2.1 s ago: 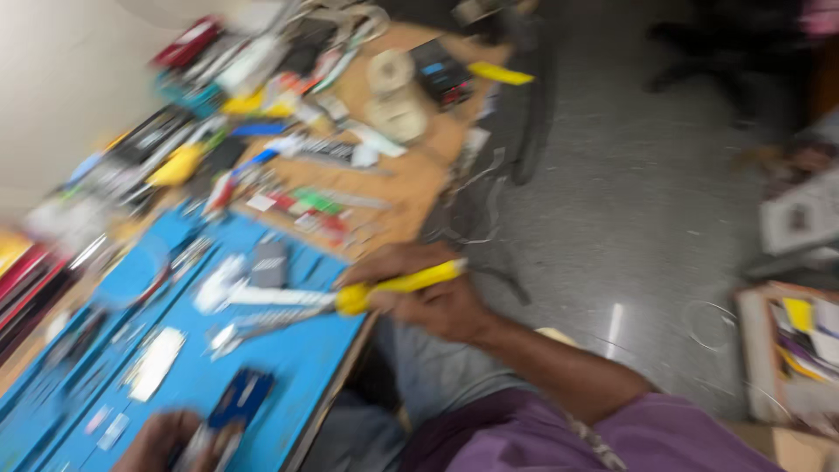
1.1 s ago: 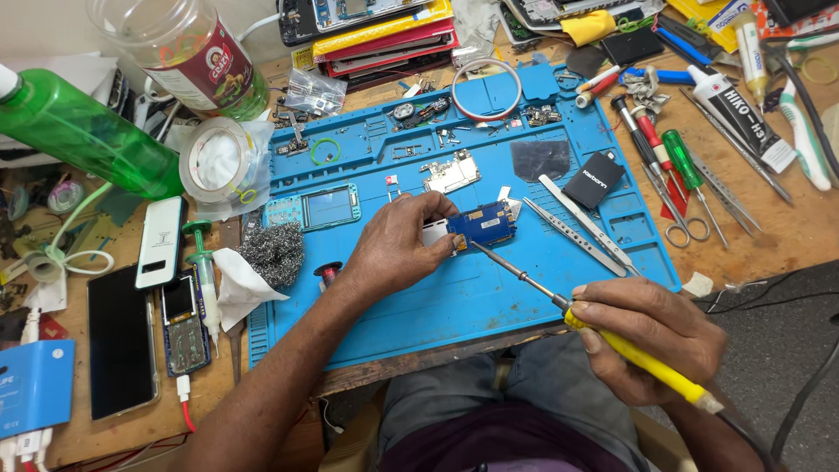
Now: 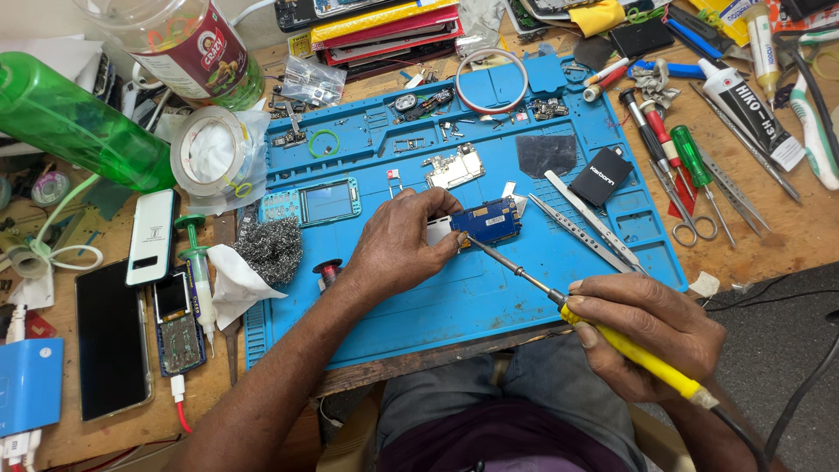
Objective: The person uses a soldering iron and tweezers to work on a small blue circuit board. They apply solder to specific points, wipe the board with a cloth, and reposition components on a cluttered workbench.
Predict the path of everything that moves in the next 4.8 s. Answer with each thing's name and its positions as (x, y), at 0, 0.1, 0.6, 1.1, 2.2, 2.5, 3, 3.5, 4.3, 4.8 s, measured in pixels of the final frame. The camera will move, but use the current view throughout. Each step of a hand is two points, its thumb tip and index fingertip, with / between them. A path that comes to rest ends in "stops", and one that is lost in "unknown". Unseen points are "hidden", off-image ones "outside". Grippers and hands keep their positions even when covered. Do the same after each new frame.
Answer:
yellow-handled soldering iron: (577, 315) (577, 315) (576, 314) (576, 313) (578, 314) (582, 310) (549, 205) (538, 214) stops
small blue circuit board with screen: (475, 224) (475, 224) (474, 223) (473, 224) (473, 223) (473, 223) (432, 182) stops
left hand: (461, 243)/(454, 221) (461, 243)/(453, 220) (463, 242)/(454, 219) (468, 242)/(454, 220) (465, 241)/(454, 221) (466, 240)/(453, 220) (421, 202)/(417, 186) (420, 204)/(413, 183) stops
right hand: (580, 316)/(579, 300) (581, 316)/(580, 300) (578, 316)/(577, 298) (577, 316)/(577, 297) (579, 314)/(579, 295) (588, 306)/(586, 288) (556, 199)/(541, 188) (540, 207)/(528, 198) (534, 211)/(522, 201) (534, 210)/(521, 199)

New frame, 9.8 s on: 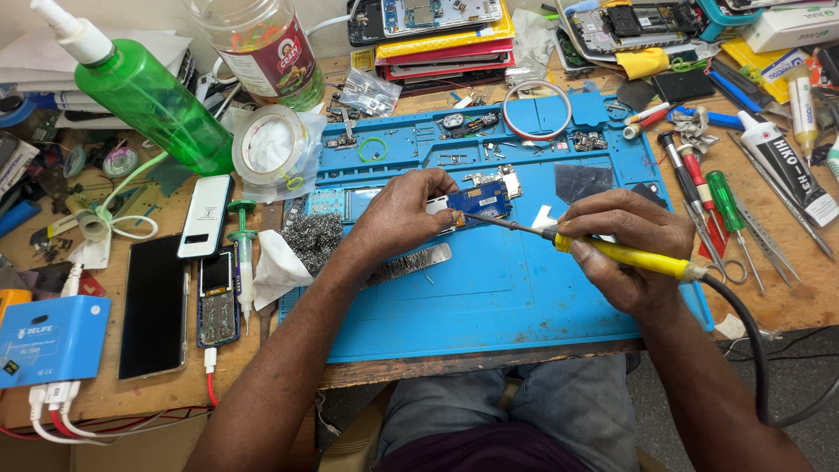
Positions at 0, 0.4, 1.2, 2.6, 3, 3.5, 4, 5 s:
yellow-handled soldering iron: (575, 244) (574, 244) (572, 245) (575, 249) (578, 250) (578, 251) (576, 254) (700, 222)
small blue circuit board with screen: (469, 203) (470, 204) (469, 204) (471, 205) (471, 204) (471, 205) (472, 207) (464, 179)
left hand: (458, 221)/(454, 202) (458, 220)/(454, 202) (458, 220)/(455, 200) (457, 220)/(455, 200) (461, 224)/(454, 200) (459, 225)/(453, 199) (460, 225)/(455, 201) (460, 191)/(458, 173)
right hand: (579, 241)/(567, 225) (576, 240)/(566, 225) (577, 240)/(565, 225) (579, 245)/(568, 230) (581, 244)/(571, 230) (581, 246)/(571, 231) (578, 247)/(569, 232) (714, 223)/(714, 201)

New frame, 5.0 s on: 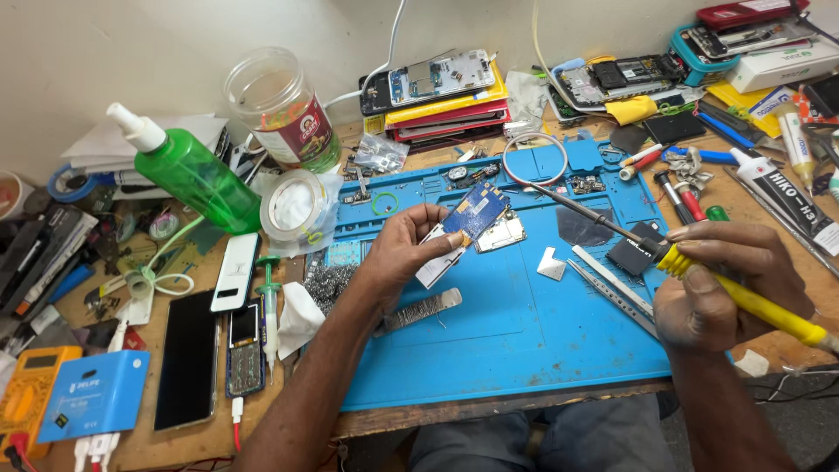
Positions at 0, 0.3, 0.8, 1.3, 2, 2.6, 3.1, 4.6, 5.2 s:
yellow-handled soldering iron: (679, 265) (669, 249) (659, 240) (746, 243) outside outside stops
small blue circuit board with screen: (461, 231) (463, 218) (467, 215) (467, 217) (520, 273) (539, 289) (477, 326) stops
white wiping cloth: (296, 320) (296, 320) (296, 320) (296, 320) (296, 320) (296, 320) (296, 320) (187, 145) (179, 145)
left hand: (460, 241)/(458, 224) (463, 234)/(457, 217) (470, 238)/(460, 220) (462, 246)/(453, 229) (473, 271)/(477, 248) (510, 286)/(510, 268) (382, 250)/(387, 232) (198, 163)/(102, 122) (208, 152)/(129, 124)
right hand: (696, 265)/(695, 243) (691, 258)/(693, 238) (683, 254)/(685, 240) (821, 277)/(827, 249) outside (779, 311)/(807, 296) (648, 331)/(651, 318) (146, 127)/(166, 134) (160, 131)/(164, 140)

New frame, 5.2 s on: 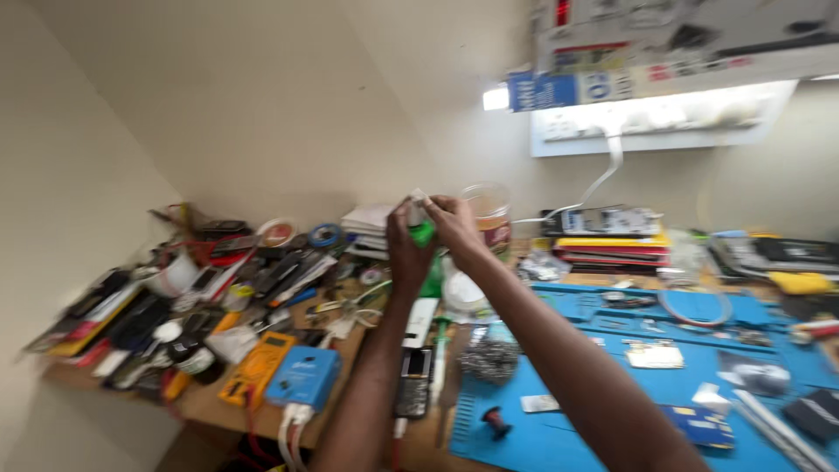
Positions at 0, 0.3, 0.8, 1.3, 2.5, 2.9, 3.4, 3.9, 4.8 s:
small blue circuit board with screen: (692, 425) (692, 425) (723, 422) (681, 395) (702, 398) (682, 386) (694, 397) (707, 407) (733, 398)
white wiping cloth: (426, 210) (579, 240) (803, 392) (713, 394) (757, 397) (716, 396) (742, 408) (800, 440) outside
left hand: (437, 219)/(403, 190) (478, 269)/(453, 234) (666, 451)/(676, 391) (656, 432)/(664, 383) (659, 433)/(662, 387) (656, 430)/(660, 384) (658, 446)/(663, 383) (626, 427)/(647, 381) (665, 450)/(658, 416)
right hand: (422, 199)/(415, 204) (603, 250)/(593, 230) (806, 405)/(788, 393) (663, 471)/(678, 415) (763, 445)/(755, 423) (720, 457)/(689, 421) (778, 465)/(743, 431) outside/(797, 447) (698, 444)/(739, 398)

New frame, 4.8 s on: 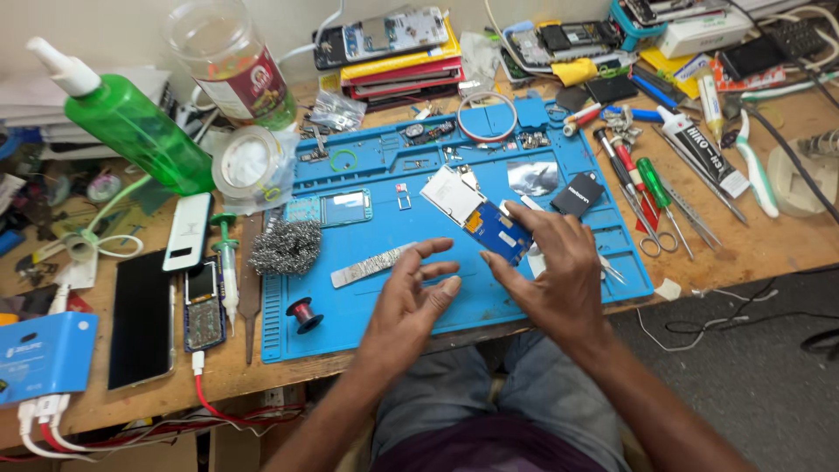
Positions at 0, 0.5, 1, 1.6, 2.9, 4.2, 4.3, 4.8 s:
small blue circuit board with screen: (477, 215) (482, 217) (476, 223) (475, 227) (458, 221) stops
left hand: (457, 279)/(453, 248) (466, 282)/(456, 238) (432, 271)/(434, 239) (448, 254)/(448, 248) (385, 210)/(385, 193) (445, 244)/(441, 237) (450, 242)/(444, 236) (460, 252)/(455, 249)
right hand: (487, 258)/(509, 205) (481, 258)/(506, 212) (483, 259)/(498, 213) (485, 260)/(498, 212) (473, 248)/(468, 224) (453, 256)/(457, 244) (456, 256)/(457, 244) (471, 255)/(475, 244)

